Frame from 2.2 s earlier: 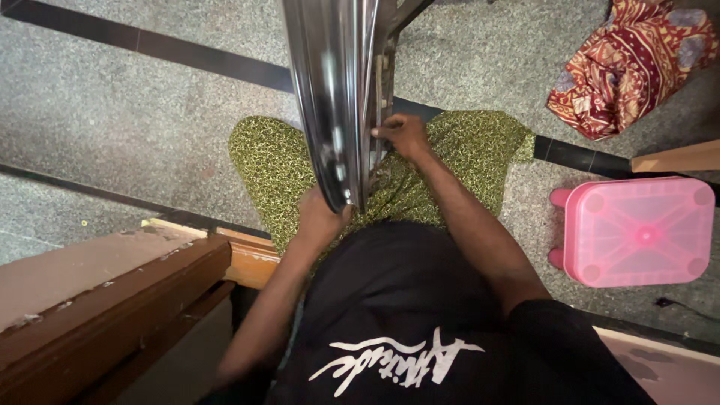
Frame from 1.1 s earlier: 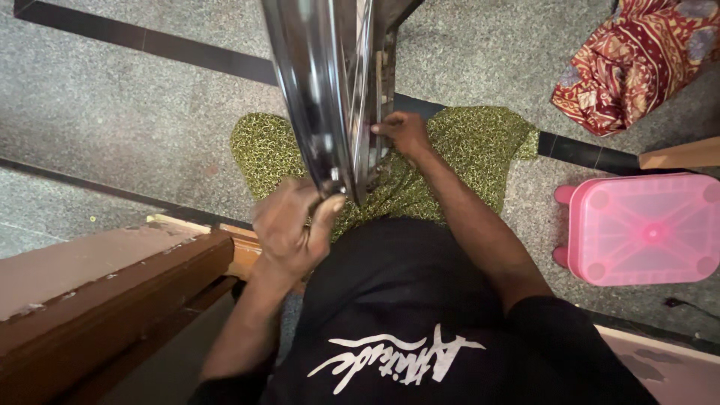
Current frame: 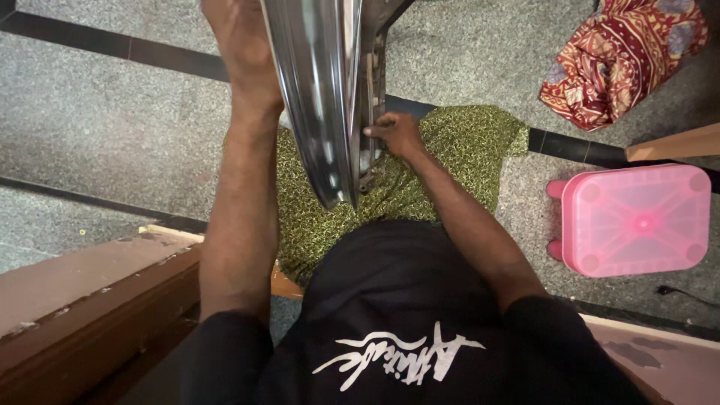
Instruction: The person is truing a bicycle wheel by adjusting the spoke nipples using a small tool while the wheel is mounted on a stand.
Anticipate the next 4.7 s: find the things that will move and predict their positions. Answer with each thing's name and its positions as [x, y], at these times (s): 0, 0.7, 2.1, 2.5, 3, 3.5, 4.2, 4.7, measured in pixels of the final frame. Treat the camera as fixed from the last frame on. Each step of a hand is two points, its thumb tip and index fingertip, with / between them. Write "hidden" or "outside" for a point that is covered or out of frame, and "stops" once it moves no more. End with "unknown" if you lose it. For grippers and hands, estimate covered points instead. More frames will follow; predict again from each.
chrome spoked bicycle wheel: [318, 99] [318, 98] [322, 100] [321, 98] [325, 99] [301, 94] [278, 38] [313, 13]
left hand: outside [337, 197]/[335, 183] [341, 192]/[340, 185] [341, 195]/[345, 192] [337, 194]/[323, 196] [324, 206]/[316, 184] [190, 81]/outside outside
right hand: [367, 132]/[374, 126] [369, 131]/[376, 127] [370, 131]/[375, 129] [371, 130]/[376, 128] [374, 129]/[378, 127] [380, 129]/[378, 113] [311, 70]/[311, 68] [340, 60]/[304, 45]

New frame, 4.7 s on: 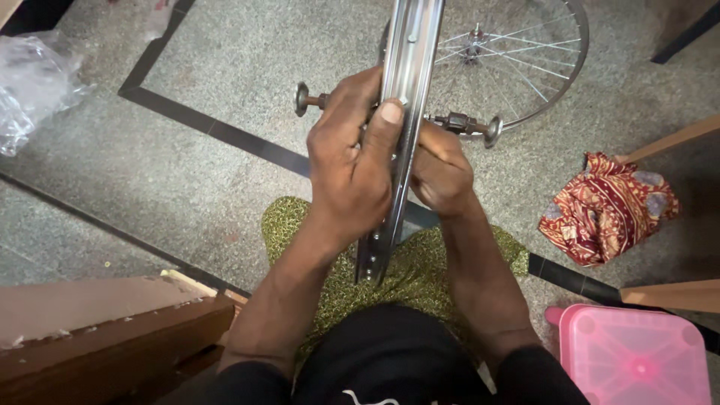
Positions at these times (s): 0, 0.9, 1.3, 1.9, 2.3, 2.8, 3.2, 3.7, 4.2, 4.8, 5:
chrome spoked bicycle wheel: [405, 124] [417, 124] [407, 103] [397, 113] [392, 110] [412, 110] [410, 112] [399, 106] [402, 100] [408, 108] [410, 110]
left hand: [388, 111]/[396, 84] [393, 103]/[411, 78] [385, 195]/[369, 153] [378, 222]/[377, 206] [362, 179]/[372, 146] [380, 168]/[374, 131] [378, 166]/[377, 133] [377, 209]/[377, 198] [375, 228]/[373, 214] [372, 157]/[375, 124] [374, 147]/[377, 110]
right hand: [407, 152]/[386, 140] [399, 137]/[408, 127] [405, 146]/[379, 113] [402, 112]/[403, 104] [379, 152]/[382, 131] [394, 156]/[406, 125] [384, 144]/[398, 134] [375, 142]/[363, 118] [365, 140]/[397, 142] [398, 158]/[400, 141] [408, 151]/[389, 134]

